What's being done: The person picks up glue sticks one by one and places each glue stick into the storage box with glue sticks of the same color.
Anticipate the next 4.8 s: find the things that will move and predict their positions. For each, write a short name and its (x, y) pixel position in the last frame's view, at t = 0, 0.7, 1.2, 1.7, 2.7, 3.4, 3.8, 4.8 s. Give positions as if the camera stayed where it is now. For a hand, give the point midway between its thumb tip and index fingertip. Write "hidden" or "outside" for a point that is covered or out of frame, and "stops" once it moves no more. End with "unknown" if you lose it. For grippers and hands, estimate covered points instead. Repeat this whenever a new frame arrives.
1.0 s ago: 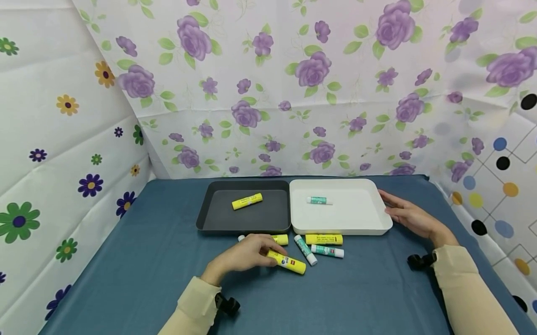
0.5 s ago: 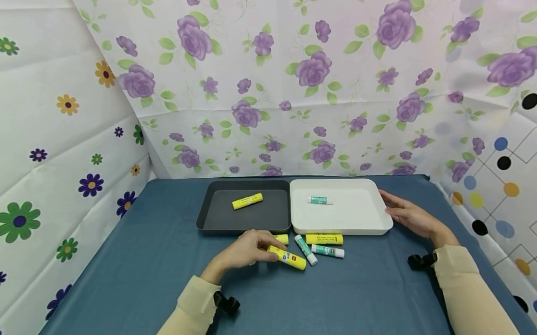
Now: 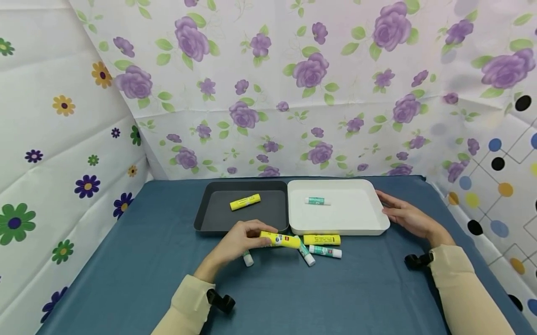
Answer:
yellow glue stick: (280, 240) (249, 211) (238, 199) (239, 191) (239, 189) (241, 192) stops
left hand: (271, 234) (240, 208) (230, 195) (231, 187) (233, 184) (234, 189) stops

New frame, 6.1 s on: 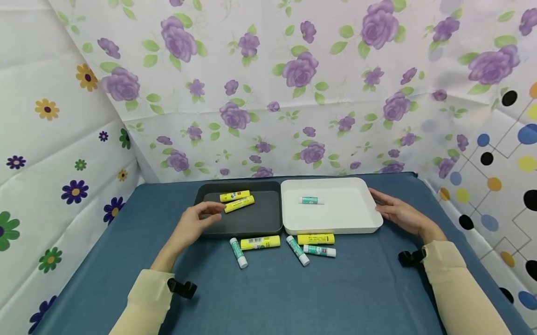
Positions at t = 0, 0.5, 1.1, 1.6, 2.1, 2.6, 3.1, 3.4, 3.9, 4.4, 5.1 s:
green and white glue stick: (238, 253) (238, 253) (239, 254) (239, 259) (240, 267) (241, 269) (241, 269) (241, 264) (247, 249) (262, 230) (286, 207)
left hand: (221, 211) (227, 235) (232, 245) (232, 246) (233, 260) (233, 263) (233, 262) (234, 258) (239, 245) (254, 228) (276, 207)

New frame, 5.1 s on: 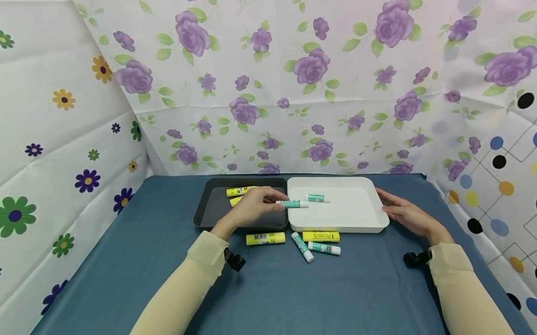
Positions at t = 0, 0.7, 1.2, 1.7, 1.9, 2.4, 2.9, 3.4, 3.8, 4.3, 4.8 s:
green and white glue stick: (292, 204) (306, 187) (310, 181) (313, 179) (315, 181) (314, 186) (317, 187) (317, 190) stops
left hand: (283, 203) (295, 187) (301, 181) (304, 180) (306, 180) (305, 184) (308, 186) stops

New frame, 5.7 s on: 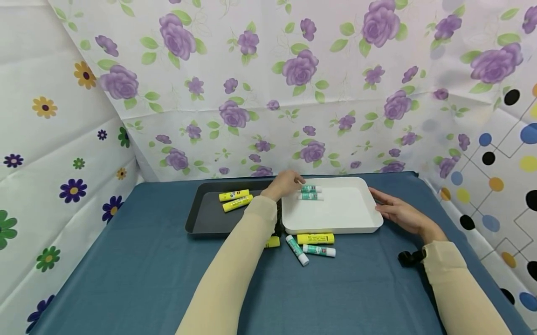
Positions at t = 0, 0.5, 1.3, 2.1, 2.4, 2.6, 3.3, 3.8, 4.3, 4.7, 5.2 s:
yellow glue stick: (271, 242) (271, 242) (271, 242) (271, 242) (271, 242) (249, 249) (251, 257) (252, 259) (252, 258) stops
left hand: (298, 184) (298, 180) (269, 200) (241, 229) (241, 234) (243, 238) (248, 248) (249, 252) (249, 253) (248, 247) (248, 248)

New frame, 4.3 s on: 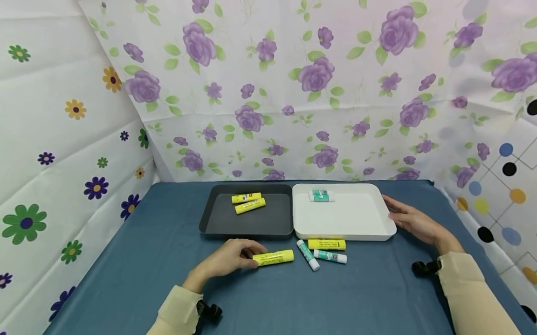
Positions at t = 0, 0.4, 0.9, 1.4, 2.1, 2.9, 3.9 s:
yellow glue stick: (274, 258) (273, 255) (273, 255) (273, 256) (273, 254) (261, 230) (253, 204)
left hand: (261, 255) (260, 249) (260, 250) (261, 252) (260, 248) (246, 224) (239, 198)

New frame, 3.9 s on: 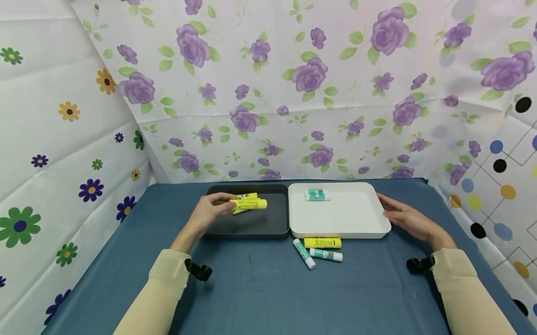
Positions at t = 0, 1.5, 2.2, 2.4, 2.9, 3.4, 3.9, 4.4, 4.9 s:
left hand: (235, 198) (238, 207) (240, 212) (240, 212) (240, 210) (248, 202) (269, 218) (287, 236) (290, 244)

